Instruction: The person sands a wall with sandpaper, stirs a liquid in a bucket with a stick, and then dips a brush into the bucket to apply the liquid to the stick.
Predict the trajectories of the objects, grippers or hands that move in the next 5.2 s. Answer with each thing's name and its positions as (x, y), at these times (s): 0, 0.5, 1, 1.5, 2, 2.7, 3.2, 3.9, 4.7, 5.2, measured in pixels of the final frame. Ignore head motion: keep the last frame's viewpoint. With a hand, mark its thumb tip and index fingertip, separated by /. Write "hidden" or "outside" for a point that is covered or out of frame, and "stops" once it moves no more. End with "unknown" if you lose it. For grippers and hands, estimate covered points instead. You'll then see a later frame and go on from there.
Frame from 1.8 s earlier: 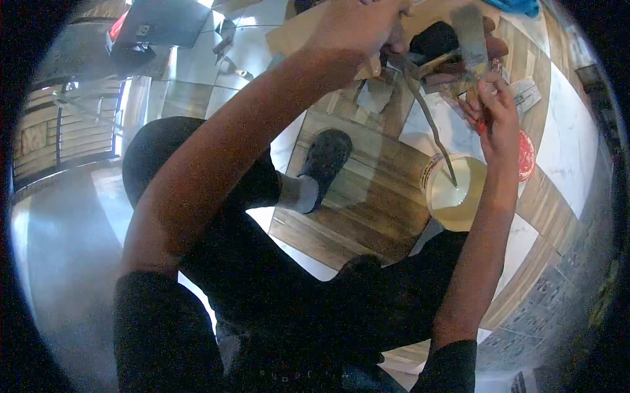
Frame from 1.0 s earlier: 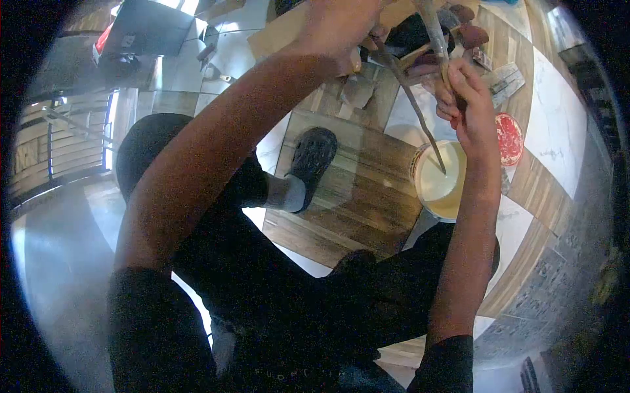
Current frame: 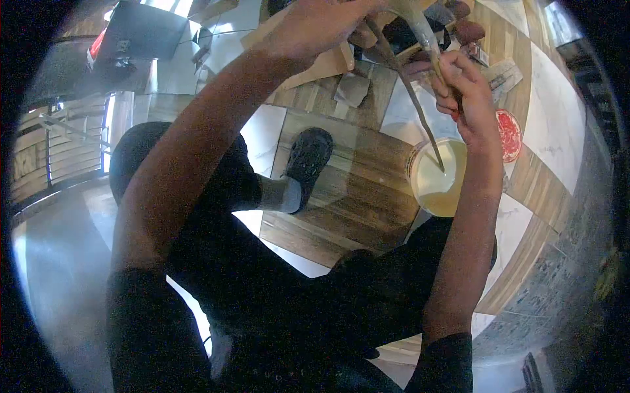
putty knife with orange-tipped handle: (431, 49) (431, 46) (435, 47) (440, 43) (474, 74) (436, 85) (452, 94) (444, 100) (439, 96) (448, 103)
left hand: outside/(381, 9) (384, 11)/(379, 27) (379, 19)/(357, 25) (378, 9)/(362, 12) (366, 12)/(357, 12) (411, 69)/(409, 67) (410, 66)/(404, 70) (416, 71)/(412, 68) (408, 61)/(399, 54) (425, 79)/(431, 53)
right hand: (444, 61)/(440, 61) (444, 61)/(443, 65) (449, 62)/(454, 68) (455, 58)/(468, 52) (482, 89)/(491, 99) (443, 95)/(446, 99) (457, 105)/(463, 105) (450, 110)/(458, 107) stops

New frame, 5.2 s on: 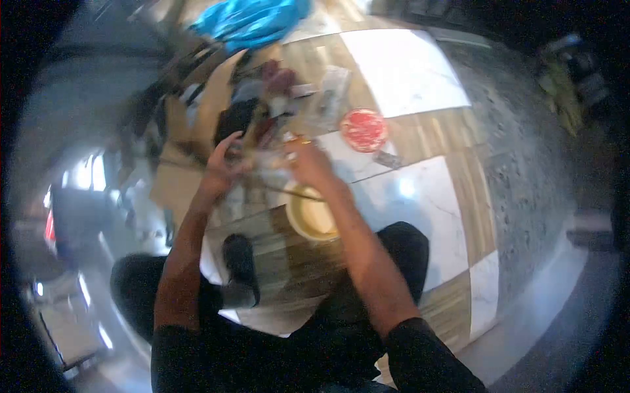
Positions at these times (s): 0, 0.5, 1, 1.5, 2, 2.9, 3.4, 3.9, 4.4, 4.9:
putty knife with orange-tipped handle: (276, 159) (288, 151) (334, 156) stops
bucket of yellowish liquid: (313, 210) (313, 210) (322, 205) (310, 191) (297, 158) stops
pale sandpaper sheet: (233, 192) (233, 192) (233, 192) (233, 192) (233, 192) (233, 192) (233, 192) (233, 192) (233, 190) (248, 194)
left hand: (249, 159)/(243, 137) (246, 174)/(243, 157) (296, 211)/(289, 195) (287, 189)/(285, 179) (244, 171)/(263, 161) (238, 173)/(251, 152) (241, 201)/(225, 197) (252, 198)/(237, 197) (236, 193)/(219, 192) (240, 202)/(231, 200)
right hand: (281, 166)/(284, 155) (295, 160)/(299, 151) (349, 158)/(363, 152) (341, 158)/(343, 184) (346, 136)/(343, 143) (303, 142)/(303, 136) (342, 136)/(349, 129) (340, 137)/(345, 130) (357, 137)/(362, 134) (326, 132)/(329, 132)

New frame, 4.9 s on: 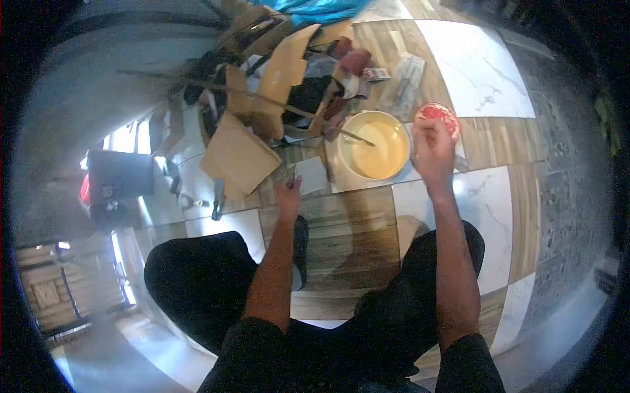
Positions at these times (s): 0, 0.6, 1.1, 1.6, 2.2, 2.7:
pale sandpaper sheet: (310, 175) (316, 184) (338, 193) (374, 179) (351, 190) (360, 173)
left hand: (299, 182)/(291, 179) (311, 184)/(297, 172) (345, 193)/(314, 159) (329, 189)/(285, 155) (345, 190)/(298, 149) (338, 190)/(279, 147)
right hand: (414, 128)/(416, 127) (322, 178)/(323, 164) (342, 172)/(336, 180) (380, 157)/(365, 166) (355, 174)/(345, 186) (367, 155)/(363, 158)

